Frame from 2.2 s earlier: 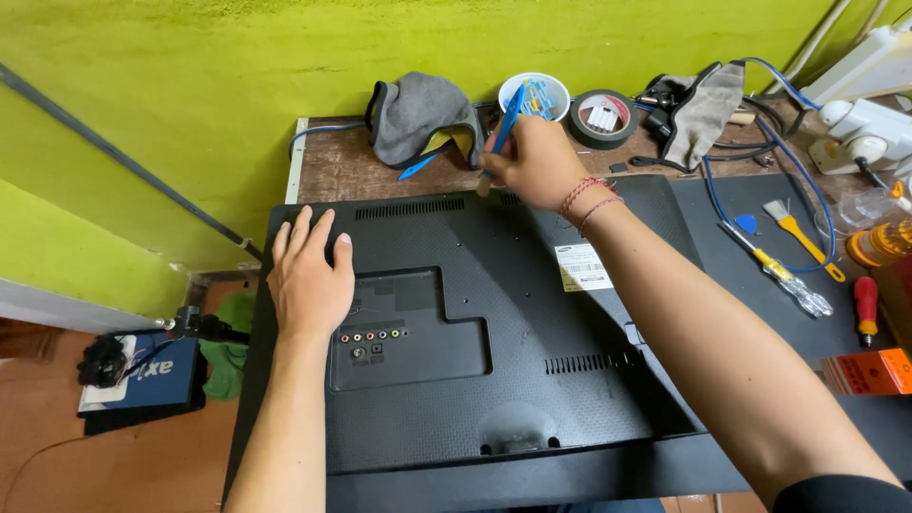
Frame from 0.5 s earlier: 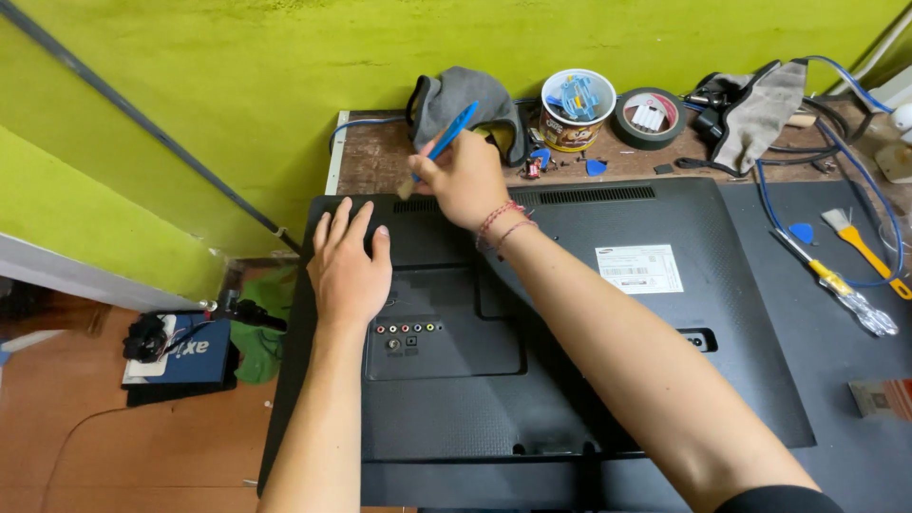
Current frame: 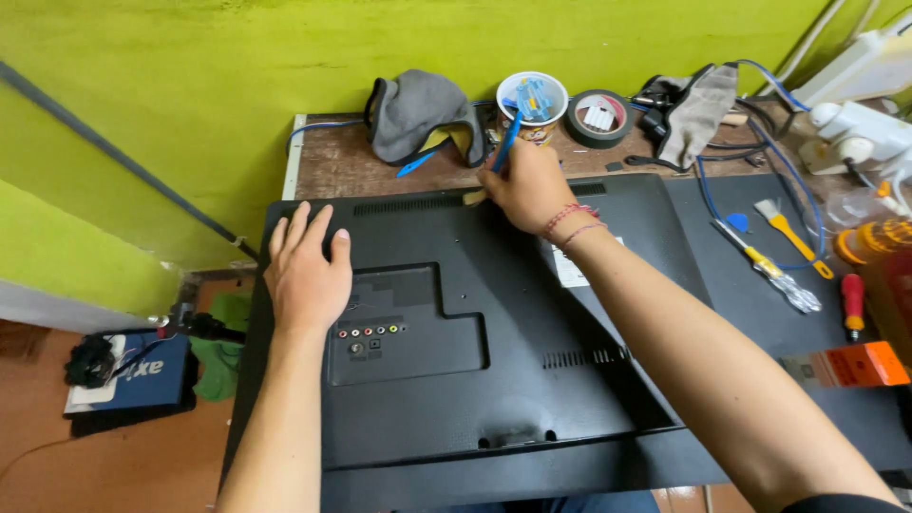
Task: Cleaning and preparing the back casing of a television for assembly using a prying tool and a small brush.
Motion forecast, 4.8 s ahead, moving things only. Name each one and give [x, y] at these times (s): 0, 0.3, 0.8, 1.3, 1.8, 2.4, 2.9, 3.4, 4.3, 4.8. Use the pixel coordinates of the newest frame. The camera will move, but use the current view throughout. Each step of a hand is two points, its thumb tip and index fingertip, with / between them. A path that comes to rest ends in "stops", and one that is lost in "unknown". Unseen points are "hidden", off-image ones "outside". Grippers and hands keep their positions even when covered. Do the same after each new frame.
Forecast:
small blue-handled brush: [500, 160] [644, 136] [586, 159] [504, 132] [467, 159] [543, 128] [545, 155] [393, 177] [385, 163] [401, 163]
right hand: [486, 172]/[495, 170] [627, 152]/[635, 147] [574, 175]/[582, 168] [478, 135]/[483, 144] [450, 164]/[475, 171] [527, 126]/[521, 145] [538, 166]/[556, 171] [380, 182]/[381, 179] [370, 175]/[377, 189] [392, 168]/[398, 181]

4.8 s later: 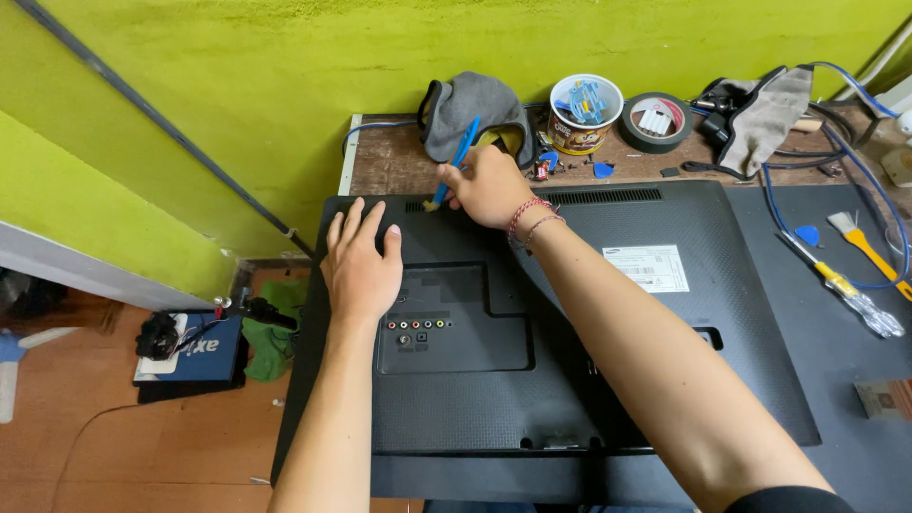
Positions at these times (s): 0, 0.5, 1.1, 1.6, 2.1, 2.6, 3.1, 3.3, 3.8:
small blue-handled brush: [455, 164] [469, 162] [478, 160] [486, 163] [505, 155] [513, 156] [523, 152] [527, 152] [554, 163]
right hand: [445, 169]/[450, 181] [458, 168]/[471, 187] [470, 162]/[480, 179] [481, 163]/[488, 179] [499, 159]/[508, 175] [508, 153]/[519, 172] [518, 155]/[528, 172] [522, 155]/[531, 170] [547, 163]/[554, 174]

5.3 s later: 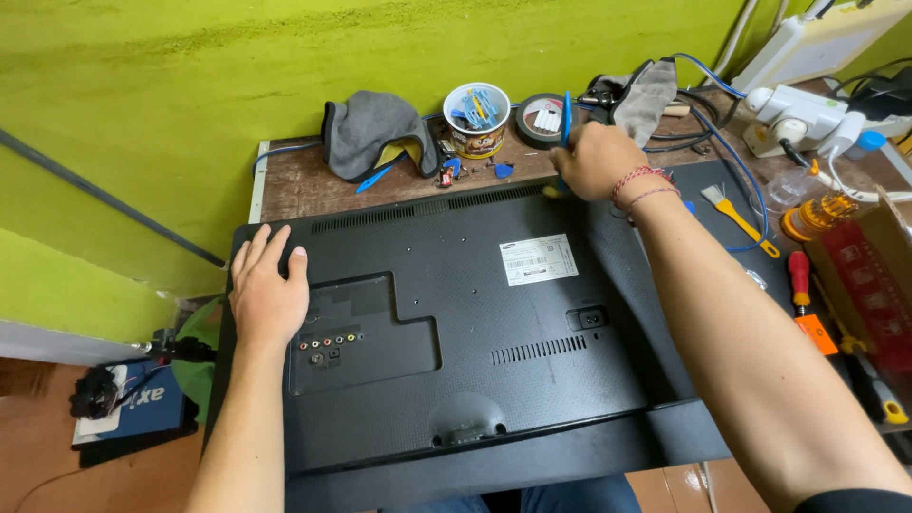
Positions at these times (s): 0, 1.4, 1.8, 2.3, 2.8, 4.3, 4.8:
small blue-handled brush: [564, 143] [337, 272] [225, 277] [220, 255] [229, 274] [219, 276] [208, 282]
left hand: [298, 253]/[286, 233] [263, 449]/[188, 376] [208, 448]/[171, 387] [227, 431]/[183, 379] [241, 427]/[194, 378] [238, 429]/[165, 379] [239, 430]/[166, 381]
right hand: [559, 144]/[569, 155] [319, 273]/[336, 293] [209, 286]/[232, 285] [203, 260]/[234, 279] [214, 287]/[245, 297] [203, 288]/[228, 286] [201, 299]/[236, 298]

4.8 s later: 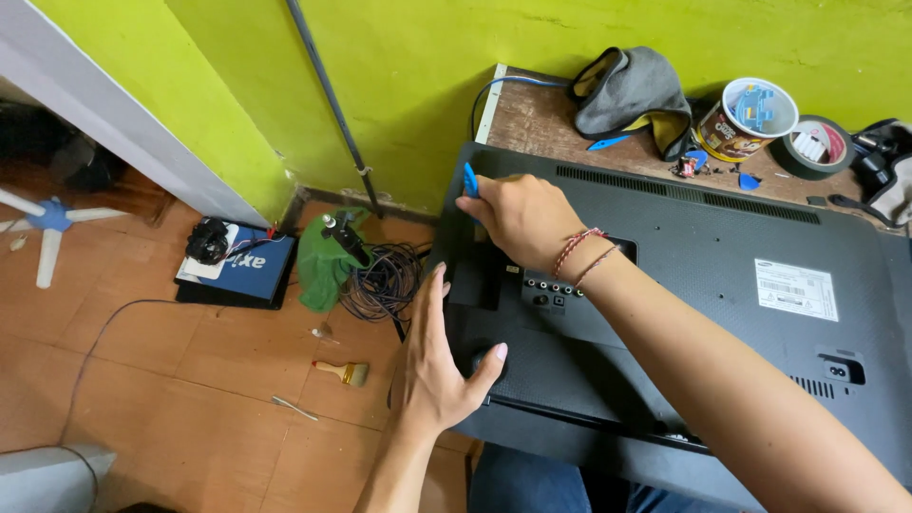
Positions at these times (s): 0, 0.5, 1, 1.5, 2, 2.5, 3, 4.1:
small blue-handled brush: [472, 190] [473, 212] [507, 213] [455, 225] [455, 278] [441, 279] [455, 293] [513, 325]
left hand: [498, 345]/[439, 272] [498, 344]/[439, 272] [447, 328]/[426, 268] [395, 318]/[418, 273] [393, 322]/[412, 275] [386, 324]/[413, 273] [392, 324]/[416, 273] [450, 309]/[454, 292]
right hand: [463, 205]/[486, 215] [457, 206]/[463, 234] [492, 208]/[494, 235] [439, 234]/[442, 244] [431, 275]/[450, 281] [419, 287]/[448, 298] [440, 294]/[461, 298] [499, 336]/[495, 337]

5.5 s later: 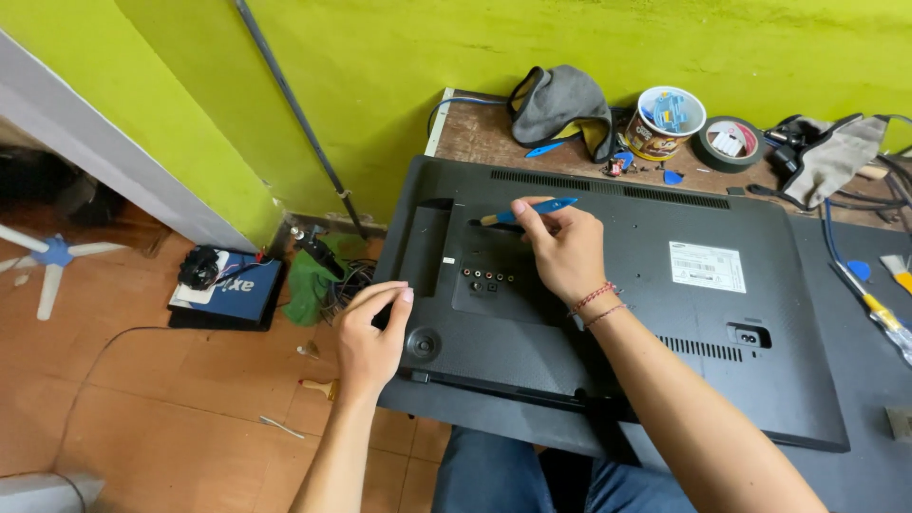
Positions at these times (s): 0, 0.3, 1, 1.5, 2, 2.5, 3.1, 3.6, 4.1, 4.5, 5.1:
small blue-handled brush: [527, 211] [512, 212] [499, 233] [503, 233] [505, 220] [482, 264] [497, 247] [534, 248] [486, 255] [497, 249] [492, 260]
right hand: [520, 204]/[518, 205] [499, 214]/[499, 218] [487, 221]/[485, 240] [492, 222]/[492, 247] [492, 218]/[488, 228] [474, 251]/[472, 276] [493, 237]/[494, 254] [525, 242]/[540, 262] [481, 241]/[471, 264] [486, 247]/[486, 265] [480, 253]/[473, 271]

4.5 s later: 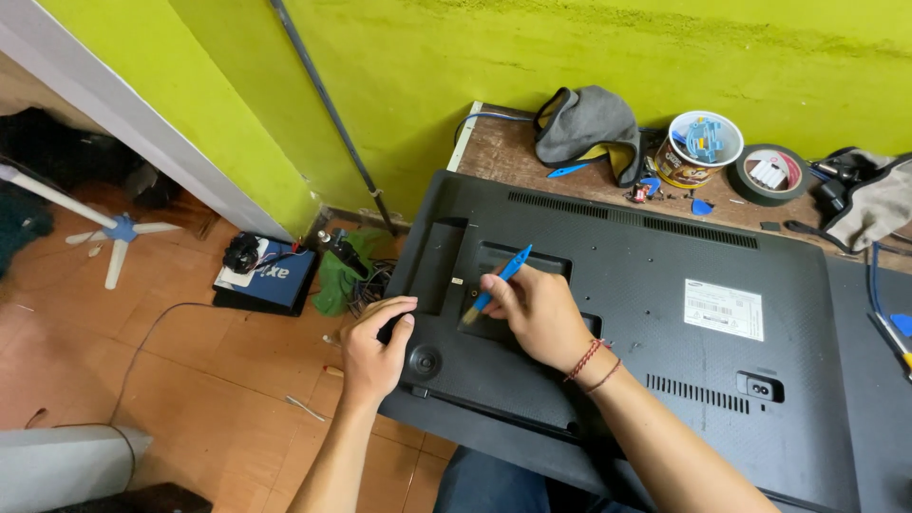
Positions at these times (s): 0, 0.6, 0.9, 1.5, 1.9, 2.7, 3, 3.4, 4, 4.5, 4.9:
small blue-handled brush: [497, 284] [491, 294] [501, 275] [498, 282] [485, 279] [441, 336] [456, 341] [487, 352] [476, 347] [494, 354] [514, 330]
right hand: [486, 282]/[486, 297] [478, 288]/[473, 303] [493, 267]/[484, 281] [488, 272]/[483, 288] [472, 280]/[464, 282] [426, 342]/[422, 343] [441, 339]/[436, 345] [476, 346]/[471, 356] [460, 361]/[455, 366] [480, 354]/[474, 360] [499, 339]/[499, 351]

